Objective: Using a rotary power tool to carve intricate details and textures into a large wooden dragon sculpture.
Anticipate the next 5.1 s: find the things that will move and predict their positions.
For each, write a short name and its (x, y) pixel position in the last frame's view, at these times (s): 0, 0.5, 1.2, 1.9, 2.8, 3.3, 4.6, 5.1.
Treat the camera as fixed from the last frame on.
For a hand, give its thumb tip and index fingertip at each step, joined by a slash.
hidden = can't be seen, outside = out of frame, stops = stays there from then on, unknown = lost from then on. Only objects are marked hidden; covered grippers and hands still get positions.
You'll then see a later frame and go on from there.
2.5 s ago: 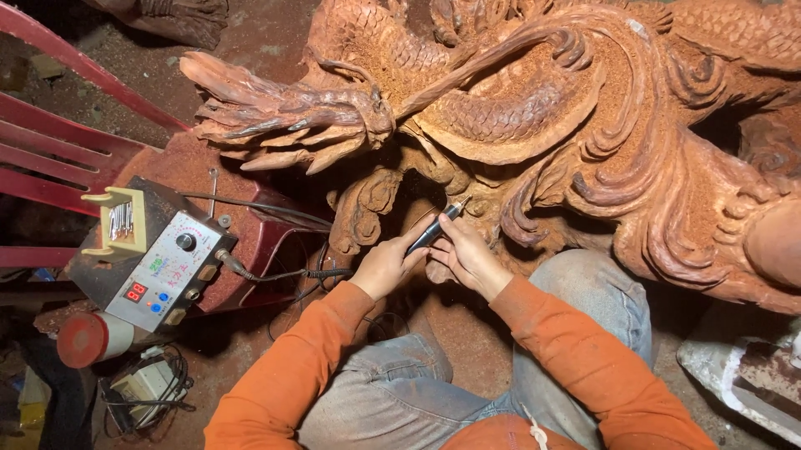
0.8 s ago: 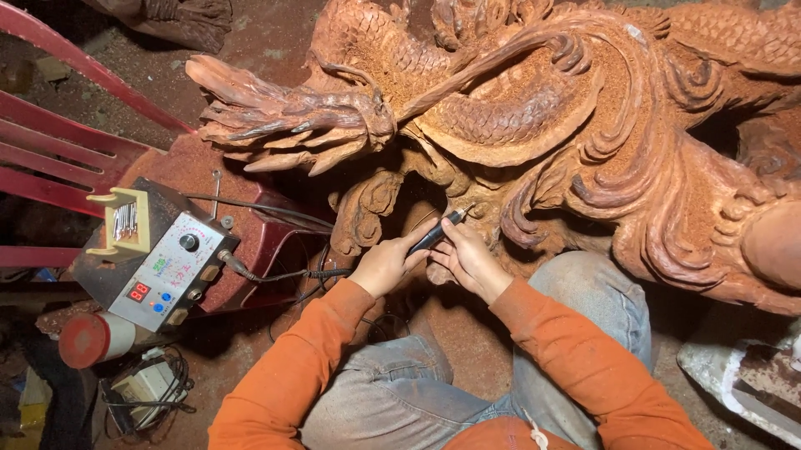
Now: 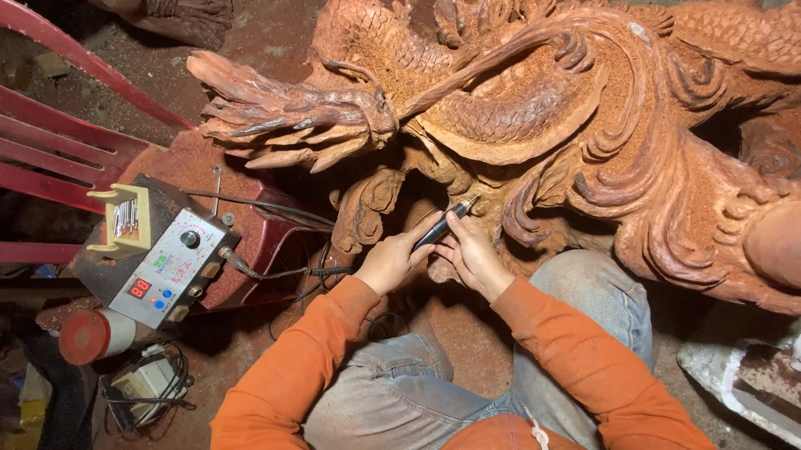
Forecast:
black rotary carving handpiece: (436, 231) (436, 232) (445, 241) (461, 249) (444, 256) (423, 257) (438, 256) (439, 256)
left hand: (431, 250)/(439, 216) (430, 251)/(438, 217) (439, 262)/(447, 224) (463, 267)/(462, 231) (449, 268)/(448, 237) (415, 270)/(427, 239) (435, 266)/(443, 238) (434, 267)/(442, 238)
right hand: (451, 214)/(446, 215) (451, 215)/(445, 216) (457, 222)/(450, 227) (476, 226)/(468, 235) (457, 232)/(446, 241) (440, 239)/(432, 246) (457, 238)/(450, 244) (457, 238)/(452, 246)

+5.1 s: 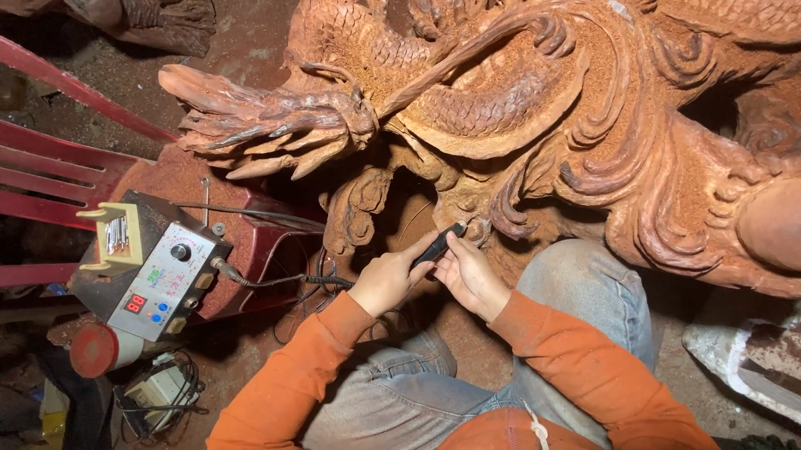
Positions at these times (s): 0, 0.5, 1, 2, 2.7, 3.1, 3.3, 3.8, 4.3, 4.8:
black rotary carving handpiece: (433, 251) (424, 254) (421, 253) (409, 279) (425, 267) (424, 269) (427, 267) (431, 274) (427, 274) (422, 274)
left hand: (427, 264)/(435, 234) (422, 268)/(427, 237) (419, 267)/(420, 238) (403, 294)/(409, 262) (424, 277)/(428, 249) (422, 280)/(426, 251) (424, 279)/(426, 252) (431, 286)/(427, 264) (425, 285)/(428, 261) (419, 285)/(424, 256)
right hand: (452, 231)/(447, 240) (441, 235)/(434, 242) (436, 235)/(428, 239) (424, 256)/(417, 271) (442, 247)/(434, 255) (440, 248)/(430, 257) (441, 248)/(432, 257) (442, 249)/(447, 260) (443, 251)/(449, 265) (437, 252)/(430, 263)

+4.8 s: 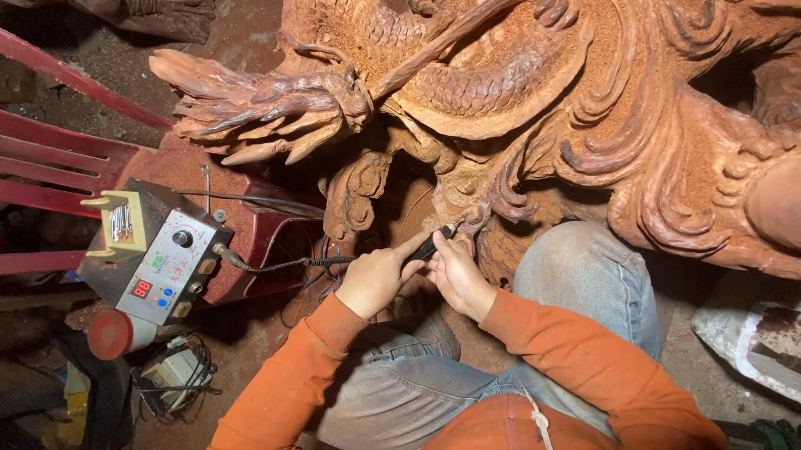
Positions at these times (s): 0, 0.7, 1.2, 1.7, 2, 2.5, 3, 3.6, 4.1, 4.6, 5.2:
black rotary carving handpiece: (422, 252) (422, 251) (411, 286) (412, 270) (429, 239) (454, 225) (458, 223) (462, 223) (463, 223) (464, 217) (464, 216)
left hand: (418, 263)/(424, 234) (414, 266)/(420, 232) (404, 316)/(397, 266) (408, 294)/(398, 251) (427, 260)/(423, 218) (452, 244)/(440, 204) (456, 239)/(441, 203) (459, 237)/(443, 205) (460, 238)/(442, 206) (461, 237)/(449, 198) (467, 235)/(449, 198)
right hand: (438, 231)/(431, 242) (436, 230)/(427, 235) (412, 267)/(405, 274) (415, 247)/(418, 258) (432, 212)/(437, 226) (459, 197)/(462, 212) (462, 194)/(462, 205) (462, 197)/(462, 205) (464, 198)/(464, 208) (474, 187)/(471, 201) (464, 190)/(464, 199)

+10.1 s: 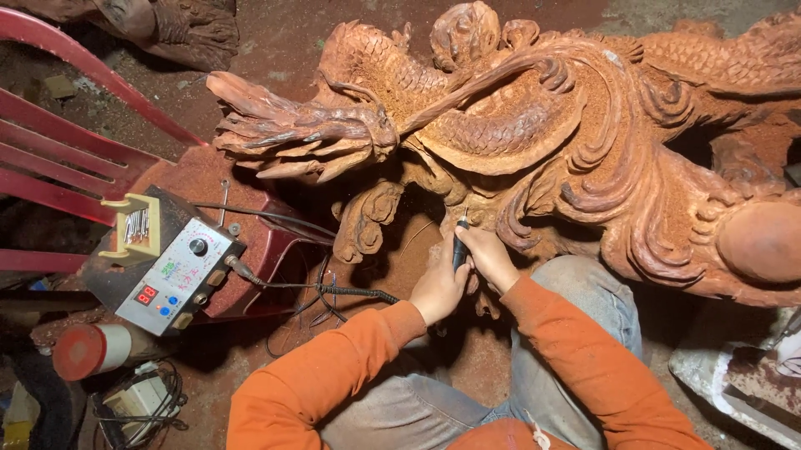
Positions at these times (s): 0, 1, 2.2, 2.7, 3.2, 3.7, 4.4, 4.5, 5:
black rotary carving handpiece: (459, 251) (461, 253) (454, 260) (462, 273) (465, 265) (463, 264) (462, 269) (459, 267) (447, 242)
left hand: (467, 263)/(453, 230) (471, 264)/(454, 231) (455, 281)/(436, 240) (432, 284)/(426, 260) outside unknown

